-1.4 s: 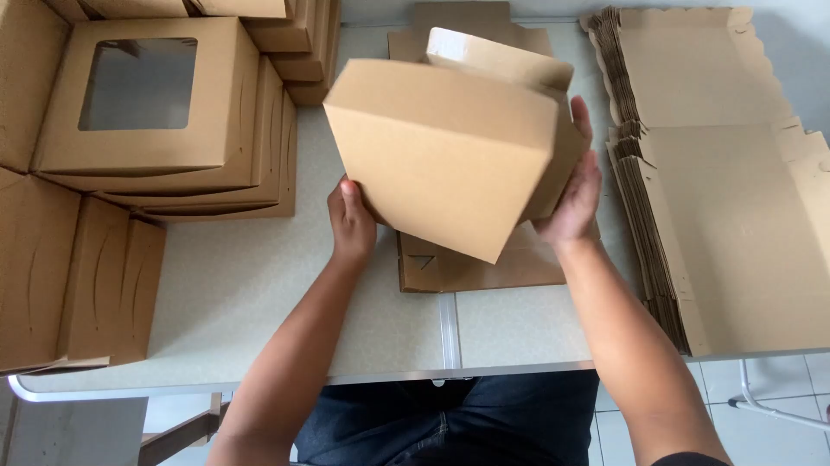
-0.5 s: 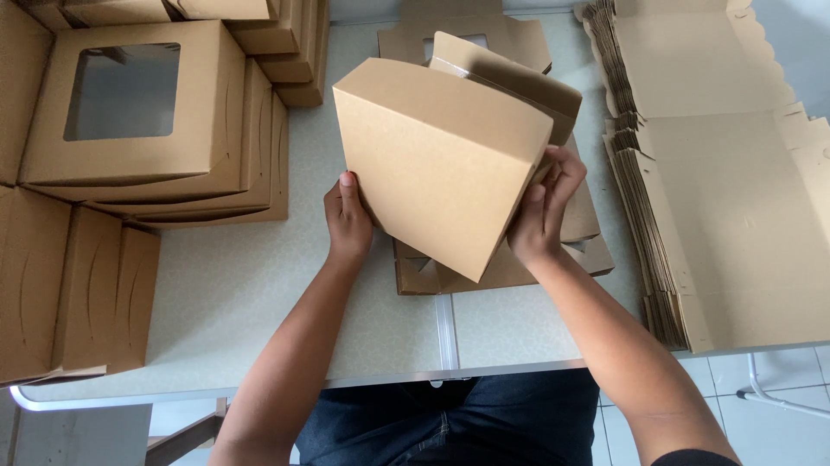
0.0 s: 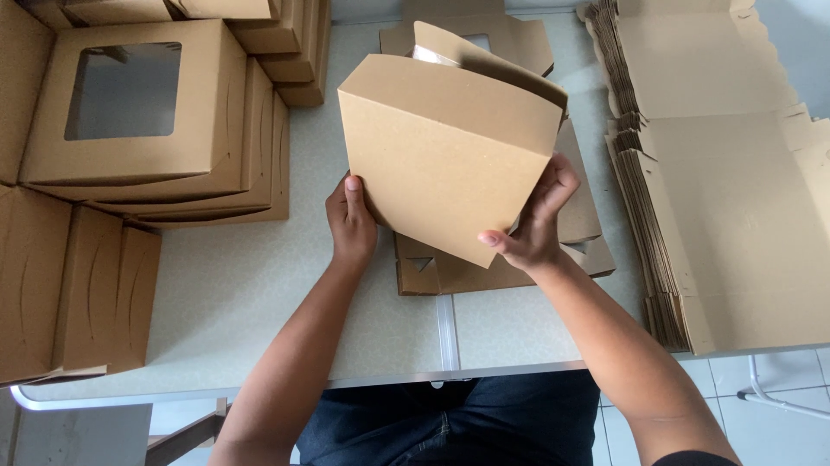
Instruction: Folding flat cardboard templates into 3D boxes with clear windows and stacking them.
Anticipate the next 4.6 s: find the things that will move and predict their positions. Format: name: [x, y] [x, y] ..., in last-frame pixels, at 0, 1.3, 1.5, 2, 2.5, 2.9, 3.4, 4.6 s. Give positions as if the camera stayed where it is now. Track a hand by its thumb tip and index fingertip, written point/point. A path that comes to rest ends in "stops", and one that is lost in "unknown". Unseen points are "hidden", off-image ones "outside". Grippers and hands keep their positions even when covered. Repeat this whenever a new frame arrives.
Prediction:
brown cardboard window box: [450, 149] [465, 205] [471, 204] [463, 206] [457, 202] [455, 201] [467, 207] [466, 204]
left hand: [346, 177]/[374, 198] [410, 269]/[380, 164] [408, 248]/[373, 157] [375, 230]/[367, 174] [357, 185]/[346, 161] [391, 266]/[373, 170] [419, 284]/[346, 161] [405, 275]/[376, 184]
right hand: [473, 239]/[541, 160] [567, 149]/[512, 129] [558, 160]/[519, 135] [559, 160]/[543, 126] [553, 152]/[527, 122] [545, 165]/[530, 120] [570, 237]/[570, 125] [570, 213]/[535, 148]

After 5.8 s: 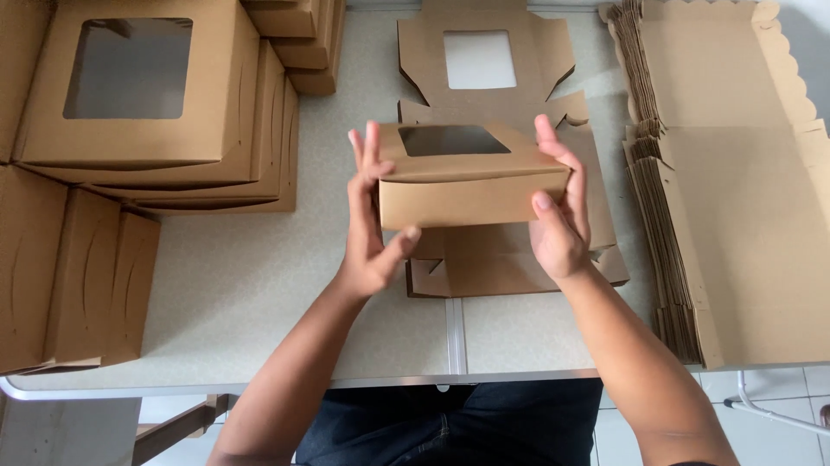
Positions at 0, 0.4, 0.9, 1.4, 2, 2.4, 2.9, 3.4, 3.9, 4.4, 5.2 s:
brown cardboard window box: [469, 171] [459, 157] [444, 146] [214, 113] [94, 69] [89, 59] [83, 55] [78, 50] stops
brown cardboard window box template: [490, 116] [490, 116] [490, 116] [490, 116] [490, 116] [490, 116] [490, 116] [490, 116] [490, 116] [490, 116] [510, 163]
left hand: [419, 222]/[397, 163] [403, 194]/[399, 182] [368, 187]/[375, 166] [374, 179]/[378, 168] [397, 189]/[396, 200] [399, 186]/[396, 199] [402, 187]/[400, 198] [415, 194]/[393, 173] [415, 189]/[398, 164] [420, 189]/[409, 163] [423, 188]/[407, 159]
right hand: [539, 190]/[543, 142] [536, 185]/[527, 177] [489, 218]/[506, 181] [280, 229]/[295, 176] [145, 162]/[134, 126] [147, 142]/[132, 108] [142, 144]/[128, 106] [398, 152]/[412, 106] [545, 176]/[597, 150] [552, 181]/[600, 147] [593, 168]/[599, 166]

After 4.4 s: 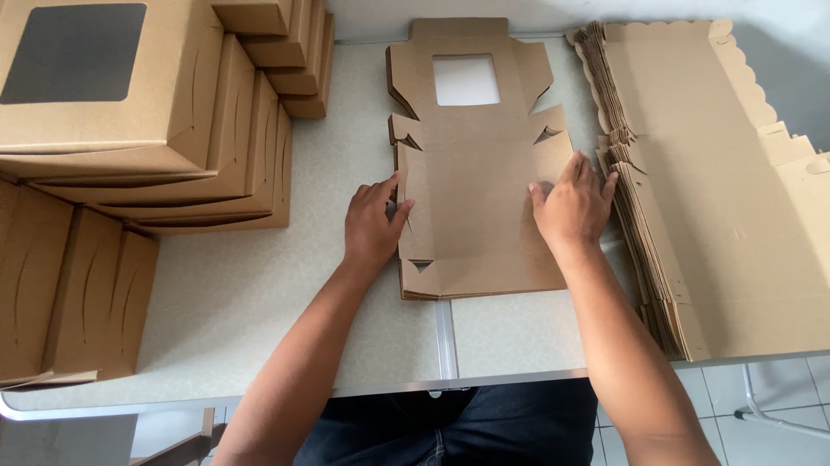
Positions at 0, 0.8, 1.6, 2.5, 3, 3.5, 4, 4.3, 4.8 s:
brown cardboard window box template: [477, 166] [481, 160] [465, 136] [465, 157] [434, 143] [414, 136] [422, 136] [424, 130] [438, 142]
left hand: [409, 203]/[398, 178] [412, 200]/[396, 174] [385, 191]/[372, 148] [436, 222]/[389, 154] [391, 195]/[352, 148] [353, 186]/[332, 154] [343, 181]/[335, 156] [363, 178]/[349, 145] [431, 260]/[370, 152]
right hand: [535, 191]/[577, 157] [572, 176]/[577, 174] [569, 164]/[580, 159] [491, 223]/[525, 160] [498, 219]/[541, 142] [562, 165]/[552, 170] [555, 182]/[574, 160] [537, 187]/[556, 162] [546, 191]/[571, 170]

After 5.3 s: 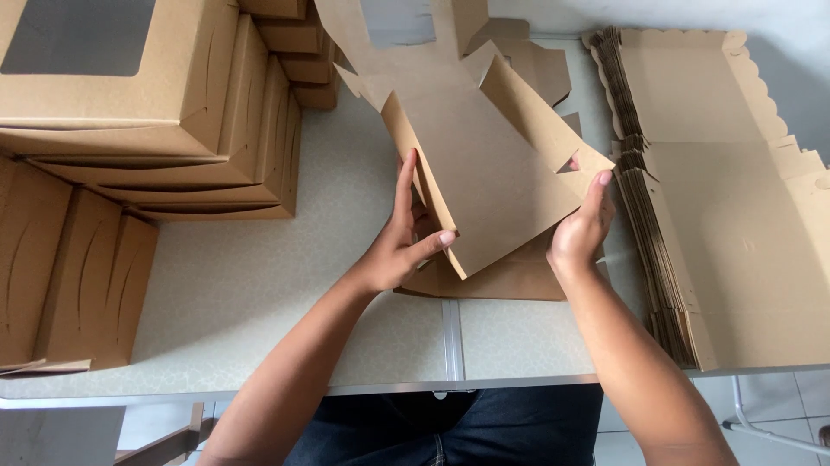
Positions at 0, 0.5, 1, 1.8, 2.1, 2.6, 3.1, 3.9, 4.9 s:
brown cardboard window box template: [460, 136] [464, 140] [461, 141] [451, 124] [467, 118] [469, 121] [443, 121] [474, 116] [500, 110]
left hand: [453, 233]/[410, 147] [459, 230]/[442, 164] [446, 227]/[437, 197] [431, 226]/[411, 204] [446, 237]/[384, 171] [441, 250]/[404, 173] [407, 207]/[386, 154] [438, 223]/[430, 173] [420, 250]/[411, 169]
right hand: [610, 173]/[573, 163] [600, 166]/[568, 152] [556, 154]/[531, 145] [551, 181]/[540, 144] [555, 172]/[566, 138] [574, 170]/[574, 159] [551, 188]/[563, 174] [608, 180]/[594, 159] [604, 184]/[600, 161]

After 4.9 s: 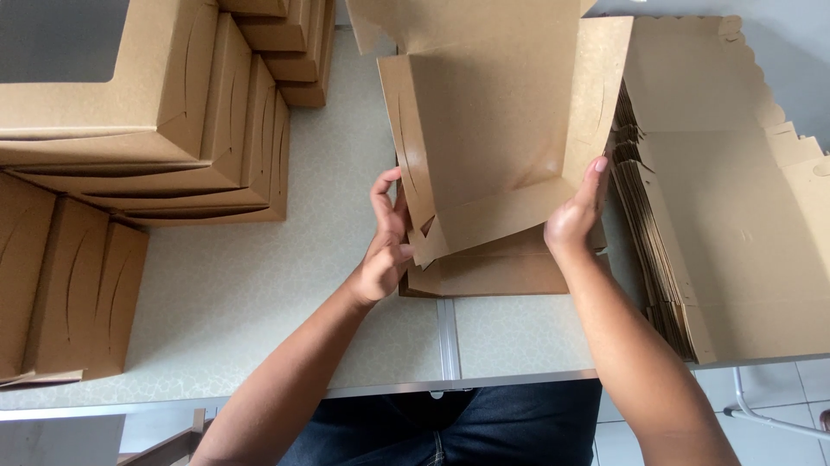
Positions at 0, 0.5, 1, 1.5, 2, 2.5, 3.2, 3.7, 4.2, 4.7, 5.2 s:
brown cardboard window box template: [490, 104] [499, 99] [506, 103] [495, 105] [489, 109] [475, 110] [465, 107] [463, 109] [483, 108] [504, 99] [506, 98]
left hand: [412, 249]/[400, 166] [453, 242]/[427, 169] [470, 262]/[446, 206] [458, 242]/[427, 205] [452, 232]/[419, 202] [435, 212]/[406, 200] [394, 195]/[384, 197] [391, 196]/[384, 207] [403, 193]/[393, 194] [434, 215]/[416, 184] [424, 213]/[420, 184]
right hand: [599, 175]/[594, 153] [581, 183]/[583, 163] [581, 178]/[578, 153] [581, 188]/[572, 164] [586, 186]/[569, 159] [581, 188]/[560, 160] [576, 218]/[575, 176] [571, 212]/[571, 175] [580, 194]/[567, 175] [594, 185]/[584, 168] [594, 183]/[582, 164]

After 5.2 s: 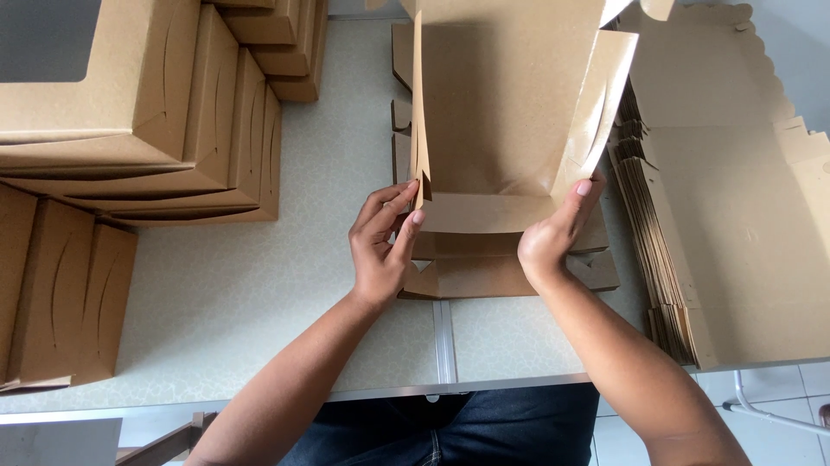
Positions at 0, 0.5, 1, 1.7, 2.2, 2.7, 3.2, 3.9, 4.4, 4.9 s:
brown cardboard window box template: [503, 93] [486, 101] [458, 96] [485, 153] [488, 151] [487, 149] [482, 153] [476, 156] [526, 112] [485, 150]
left hand: [418, 213]/[413, 184] [412, 199]/[399, 180] [366, 184]/[367, 145] [355, 157]/[382, 165] [351, 160]/[379, 170] [348, 158]/[376, 167] [337, 157]/[369, 166] [350, 163]/[383, 169] [344, 169]/[344, 128] [374, 177]/[375, 163]
right hand: [595, 183]/[582, 162] [589, 194]/[574, 165] [564, 192]/[555, 166] [630, 166]/[648, 127] [617, 160]/[628, 122] [583, 159]/[589, 125] [557, 185]/[541, 151] [514, 188]/[526, 180] [536, 194]/[534, 188] [524, 200]/[520, 174]

